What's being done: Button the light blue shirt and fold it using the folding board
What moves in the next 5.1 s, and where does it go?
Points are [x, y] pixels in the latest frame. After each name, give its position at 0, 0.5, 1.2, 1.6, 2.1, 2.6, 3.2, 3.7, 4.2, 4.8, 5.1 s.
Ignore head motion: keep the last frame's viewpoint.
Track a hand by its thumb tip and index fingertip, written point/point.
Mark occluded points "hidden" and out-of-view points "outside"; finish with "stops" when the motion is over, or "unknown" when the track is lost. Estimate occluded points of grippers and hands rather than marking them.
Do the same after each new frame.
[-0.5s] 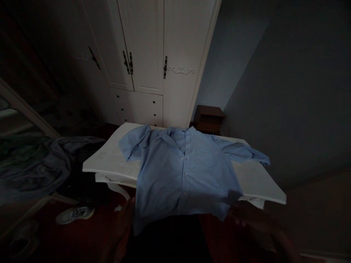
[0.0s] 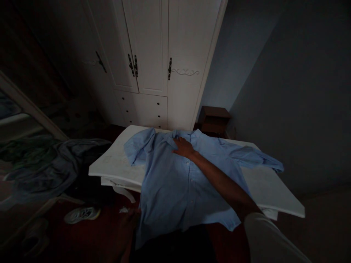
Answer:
right hand: [174, 151]/[173, 141] [189, 146]/[188, 144] [194, 161]/[191, 163] [193, 162]/[192, 165] [193, 165]/[190, 166] [193, 164]/[190, 165] [194, 162]/[191, 164] [195, 162]/[192, 164] [194, 164]/[193, 166] [195, 167]/[194, 166] [196, 166]/[194, 166]

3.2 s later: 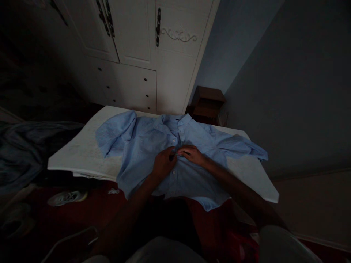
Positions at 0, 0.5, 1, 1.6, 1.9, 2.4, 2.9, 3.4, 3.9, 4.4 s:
light blue button-up shirt: [177, 156] [178, 157] [178, 157] [177, 158] [177, 158] [175, 157] [175, 159] [174, 163] stops
left hand: [176, 156]/[176, 148] [177, 157]/[178, 150] [175, 156]/[176, 149] [175, 154]/[176, 152] [176, 153]/[175, 156] [174, 155]/[175, 157] [156, 166]/[152, 151] [160, 168]/[154, 151] [180, 194]/[175, 170] [99, 189]/[102, 181]
right hand: [179, 153]/[176, 155] [180, 154]/[178, 155] [179, 155]/[179, 157] [179, 158]/[179, 158] [181, 158]/[179, 157] [178, 157]/[178, 156] [198, 176]/[201, 159] [189, 177]/[190, 159] [173, 171]/[169, 159] [168, 175]/[168, 158]

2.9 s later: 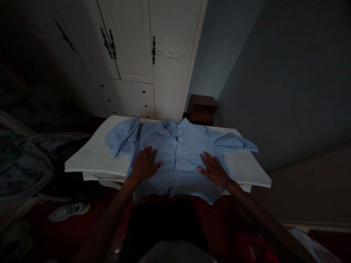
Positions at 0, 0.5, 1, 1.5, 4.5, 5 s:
light blue button-up shirt: [177, 156] [176, 159] [175, 159] [175, 160] [172, 166] [174, 163]
left hand: [160, 163]/[156, 151] [164, 164]/[158, 150] [184, 185]/[178, 164] [113, 182]/[114, 177] [121, 227]/[123, 229] [126, 222]/[125, 225]
right hand: [199, 170]/[200, 154] [190, 170]/[190, 154] [175, 167]/[171, 156] [171, 170]/[170, 156] [143, 165]/[145, 153] [144, 165]/[146, 153]

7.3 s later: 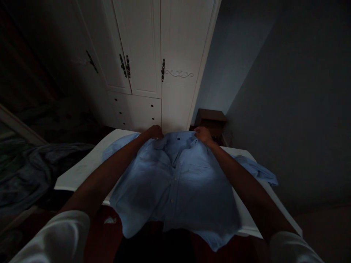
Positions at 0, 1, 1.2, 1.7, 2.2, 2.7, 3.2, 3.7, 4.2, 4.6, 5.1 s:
left hand: [165, 137]/[161, 139] [167, 134]/[169, 130] [170, 140]/[174, 136] [169, 134]/[171, 135] [163, 124]/[164, 125] [170, 142]/[173, 141] [172, 160]/[172, 159] [172, 166]/[174, 166] stops
right hand: [197, 135]/[192, 131] [194, 141]/[190, 134] [191, 146]/[183, 137] [190, 144]/[182, 140] [198, 137]/[193, 137] [189, 149]/[179, 143] [184, 164]/[170, 159] [185, 166]/[172, 164] [181, 166]/[170, 164] [181, 167]/[175, 168] [181, 165]/[179, 167]

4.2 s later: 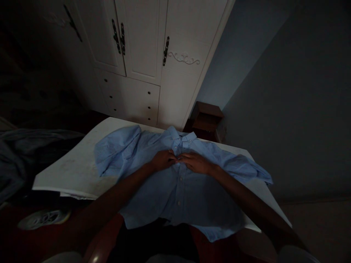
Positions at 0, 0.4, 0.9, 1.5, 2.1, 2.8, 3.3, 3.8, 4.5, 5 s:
left hand: [178, 161]/[178, 162] [178, 161]/[178, 161] [177, 161]/[177, 161] [178, 160]/[178, 160] [178, 159]/[180, 160] [182, 163]/[182, 161] [180, 162]/[182, 160] [180, 161]/[182, 160] [181, 162]/[184, 160] [182, 160]/[187, 158]
right hand: [186, 163]/[175, 161] [186, 165]/[179, 166] [186, 162]/[183, 164] [183, 162]/[179, 162] [183, 161]/[180, 161] [182, 162]/[178, 156] [183, 162]/[179, 155] [184, 161]/[179, 155] [184, 161]/[180, 154] [187, 160]/[184, 152]

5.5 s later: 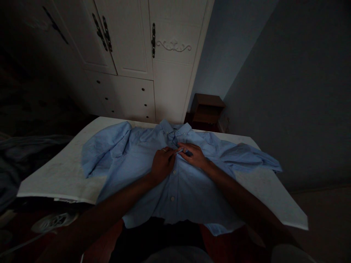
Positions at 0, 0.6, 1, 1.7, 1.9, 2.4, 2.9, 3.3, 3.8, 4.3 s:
left hand: [175, 154]/[181, 150] [175, 154]/[179, 152] [175, 153]/[178, 152] [175, 153]/[178, 152] [175, 153]/[178, 152] [175, 154]/[177, 154] [175, 154]/[178, 154] [176, 153]/[179, 152] [177, 155]/[179, 153] [174, 152]/[173, 156]
right hand: [179, 153]/[175, 143] [180, 152]/[176, 145] [180, 150]/[183, 151] [180, 154]/[177, 154] [179, 153]/[177, 155] [181, 150]/[174, 150] [179, 152]/[175, 152] [184, 152]/[182, 153] [180, 156]/[180, 155] [180, 157]/[180, 157]

